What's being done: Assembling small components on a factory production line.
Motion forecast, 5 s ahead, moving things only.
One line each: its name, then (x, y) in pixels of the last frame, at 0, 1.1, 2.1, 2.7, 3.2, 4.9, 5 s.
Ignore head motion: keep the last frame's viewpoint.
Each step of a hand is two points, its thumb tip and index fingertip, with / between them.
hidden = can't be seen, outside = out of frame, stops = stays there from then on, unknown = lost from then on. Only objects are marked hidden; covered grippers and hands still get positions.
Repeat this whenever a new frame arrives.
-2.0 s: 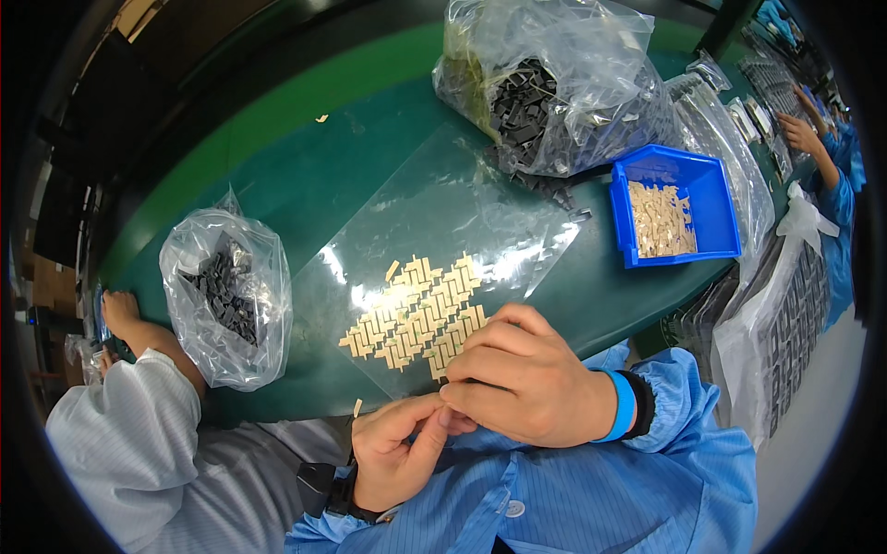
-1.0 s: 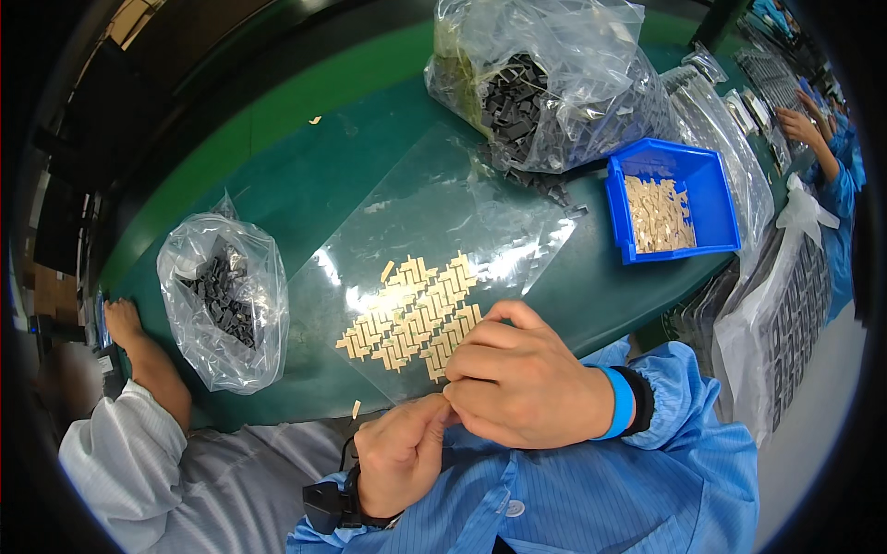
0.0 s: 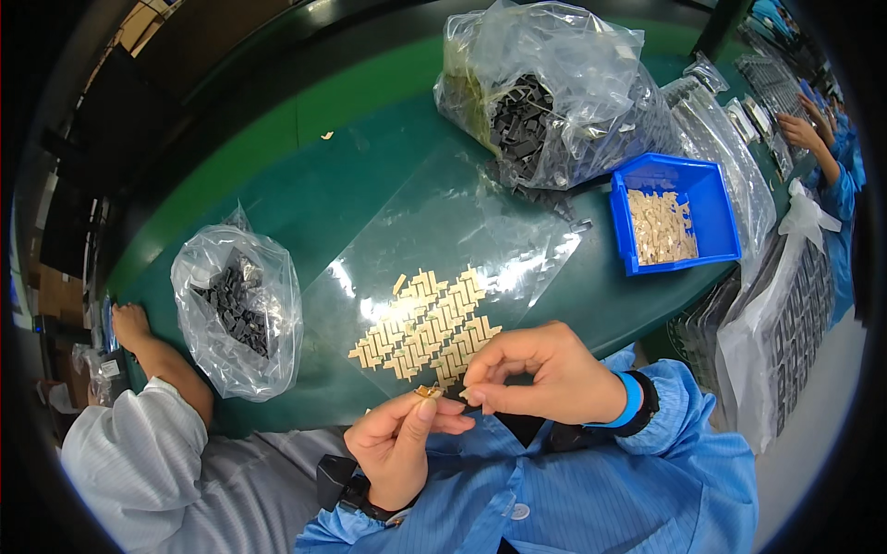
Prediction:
small flexible adhesive strip: (427, 393) (447, 395) (445, 391) (413, 393) hidden hidden hidden
tan backing paper scrap: (466, 395) (459, 400) hidden (625, 245) hidden hidden hidden
left hand: (427, 404)/(439, 393) (444, 406)/(436, 386) (444, 405)/(440, 387) (413, 407)/(412, 392) (460, 410)/(486, 405) (561, 356)/(571, 325) (547, 370)/(559, 336)
right hand: (480, 393)/(474, 388) (471, 402)/(462, 392) (459, 401)/(443, 391) (641, 257)/(640, 242) (713, 202)/(710, 191) (624, 352)/(631, 325) (608, 368)/(618, 332)

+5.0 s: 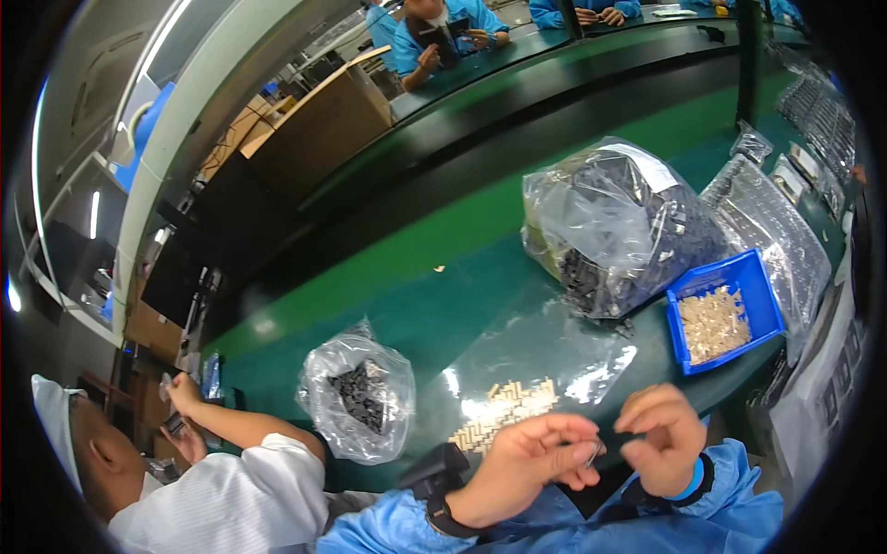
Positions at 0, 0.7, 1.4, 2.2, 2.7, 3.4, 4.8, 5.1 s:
small black plastic part: (599, 449) (573, 449) (550, 449) (546, 455) (546, 456) (547, 454) hidden hidden
left hand: (581, 450)/(596, 427) (542, 467)/(564, 446) (537, 464)/(541, 439) (544, 468)/(547, 441) (543, 469)/(547, 442) (537, 463)/(542, 445) (527, 464)/(551, 445) (522, 459)/(552, 445)
right hand: (622, 450)/(636, 424) (560, 461)/(564, 429) (567, 453)/(566, 445) (562, 453)/(564, 449) (559, 457)/(564, 452) (554, 460)/(563, 453) (547, 453)/(558, 457) (539, 454)/(556, 439)

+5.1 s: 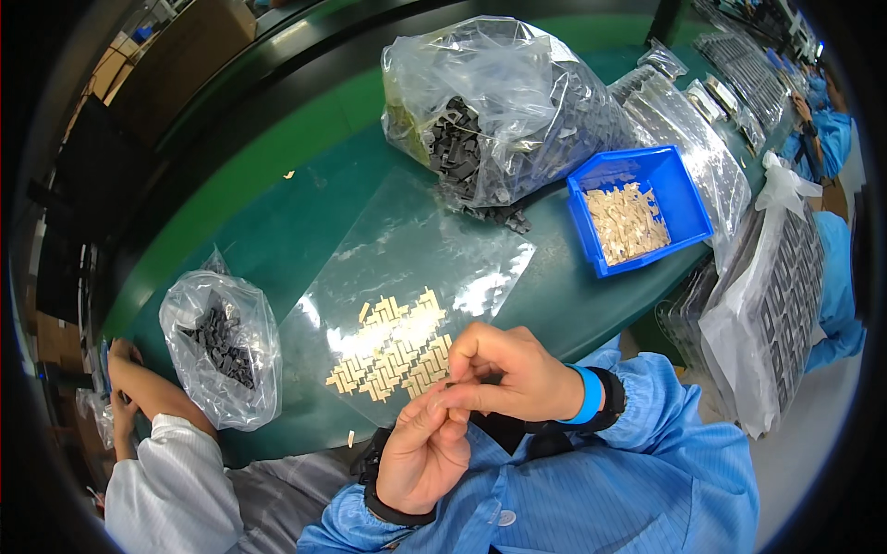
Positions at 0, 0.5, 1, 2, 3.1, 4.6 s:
clear plastic sheet with tan stickers: (406, 299) (406, 299) (418, 315) (412, 312) (413, 303) (413, 303)
small flexible adhesive strip: hidden hidden hidden hidden (434, 422) (426, 401)
left hand: (425, 403)/(458, 380) (217, 452)/(197, 439) (374, 475)/(365, 471) (400, 424)/(400, 410) (436, 433)/(457, 430) (422, 413)/(437, 405)
right hand: (445, 396)/(462, 372) (447, 436)/(427, 414) (443, 442)/(429, 427) (406, 411)/(400, 402) (453, 414)/(440, 391) (454, 405)/(445, 396)

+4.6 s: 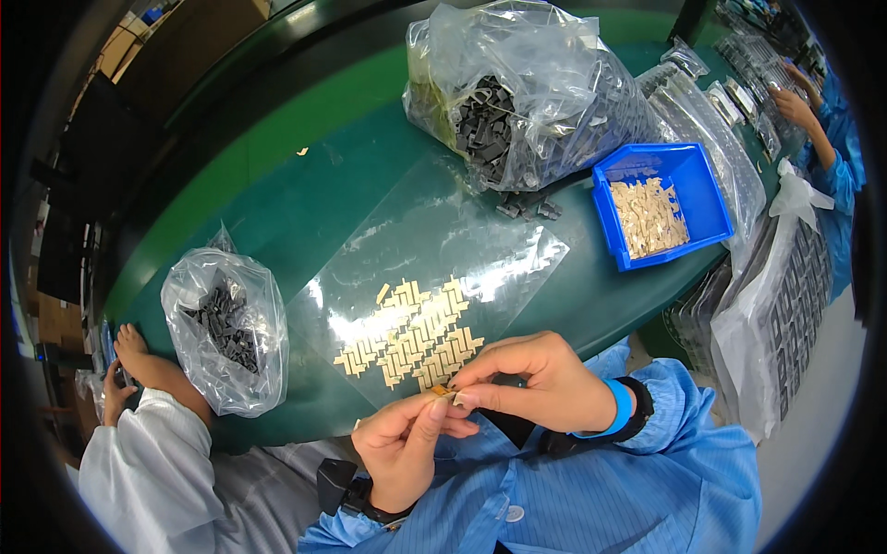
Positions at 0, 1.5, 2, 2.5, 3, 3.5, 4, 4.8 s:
small flexible adhesive strip: (441, 391) (454, 387) (437, 393) (508, 409) (498, 399) (517, 383) (598, 283) (492, 339)
tan backing paper scrap: (459, 400) (464, 398) (510, 384) (560, 366) hidden hidden hidden hidden
left hand: (436, 403)/(451, 395) (440, 399)/(452, 384) (423, 409)/(427, 392) (491, 426)/(505, 421) (477, 425)/(499, 410) (501, 411)/(521, 398) (505, 244)/(515, 216) (447, 384)/(468, 361)
right hand: (470, 396)/(461, 386) (471, 391)/(464, 385) (703, 186)/(702, 180) (561, 341)/(549, 343) (693, 188)/(697, 180) (537, 374)/(529, 370) (614, 288)/(617, 285) (523, 357)/(514, 348)

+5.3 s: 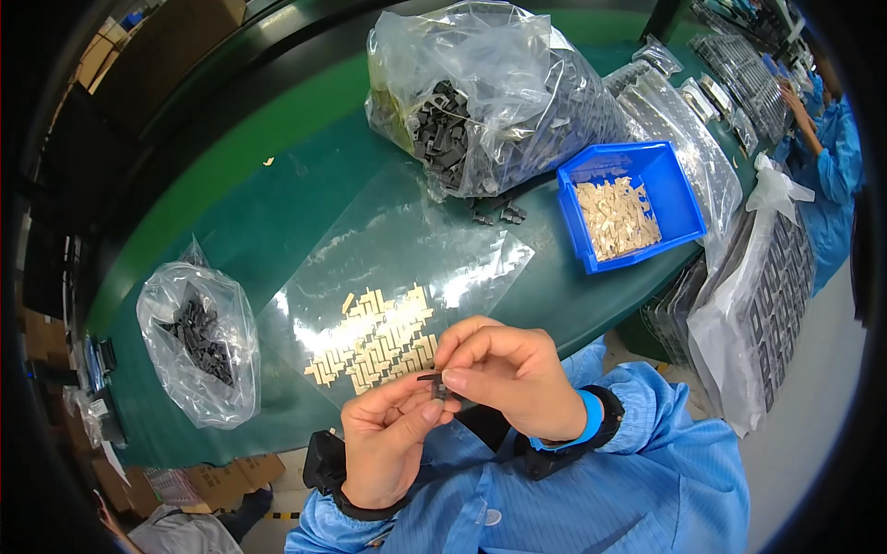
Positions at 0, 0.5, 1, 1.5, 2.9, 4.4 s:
small black plastic part: (441, 392) (442, 391) (441, 391) (440, 391) (437, 413) (196, 430)
left hand: (428, 407)/(430, 373) (435, 404)/(433, 367) (433, 404)/(429, 369) (430, 400)/(428, 369) (440, 418)/(402, 354) (209, 438)/(185, 414)
right hand: (455, 380)/(450, 377) (453, 380)/(451, 378) (451, 382)/(449, 379) (450, 383)/(449, 379) (451, 413)/(437, 390) (456, 401)/(453, 368)

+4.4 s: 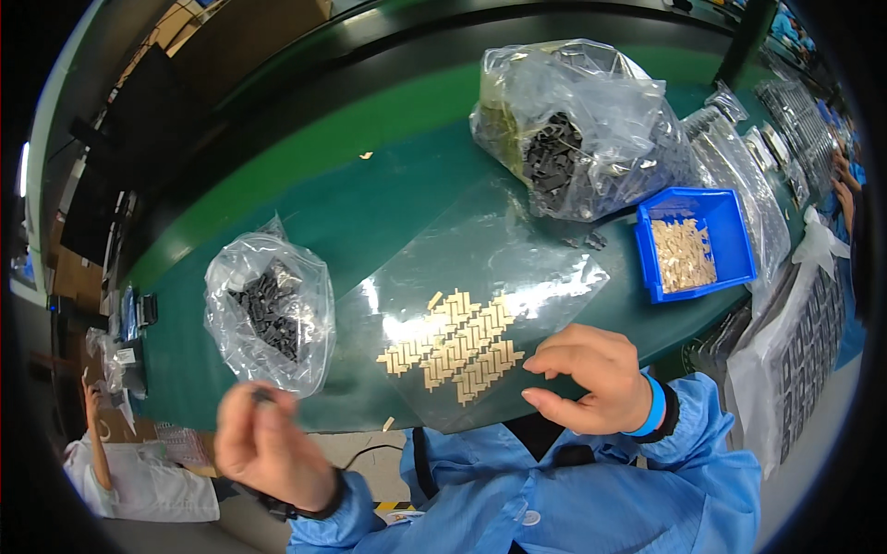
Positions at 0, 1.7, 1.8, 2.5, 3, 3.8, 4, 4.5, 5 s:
clear plastic sheet with tan stickers: (464, 298) (481, 306) (480, 306) (483, 290) stops
small flexible adhesive strip: hidden hidden hidden hidden hidden (538, 429) (537, 422) (535, 407) (521, 388)
left hand: (275, 406)/(254, 379) (451, 421)/(456, 402) (453, 422)/(457, 401) (422, 392)/(427, 378) (395, 411)/(418, 407) (517, 438)/(539, 422) (517, 422)/(532, 409) (523, 419)/(529, 416) (512, 398)/(522, 393)
right hand: (526, 401)/(531, 369) (478, 420)/(476, 399) (476, 419)/(474, 398) (440, 395)/(450, 379) (483, 423)/(492, 411) (552, 437)/(546, 411) (542, 421)/(542, 402) (550, 401)/(545, 396) (542, 399)/(530, 384)

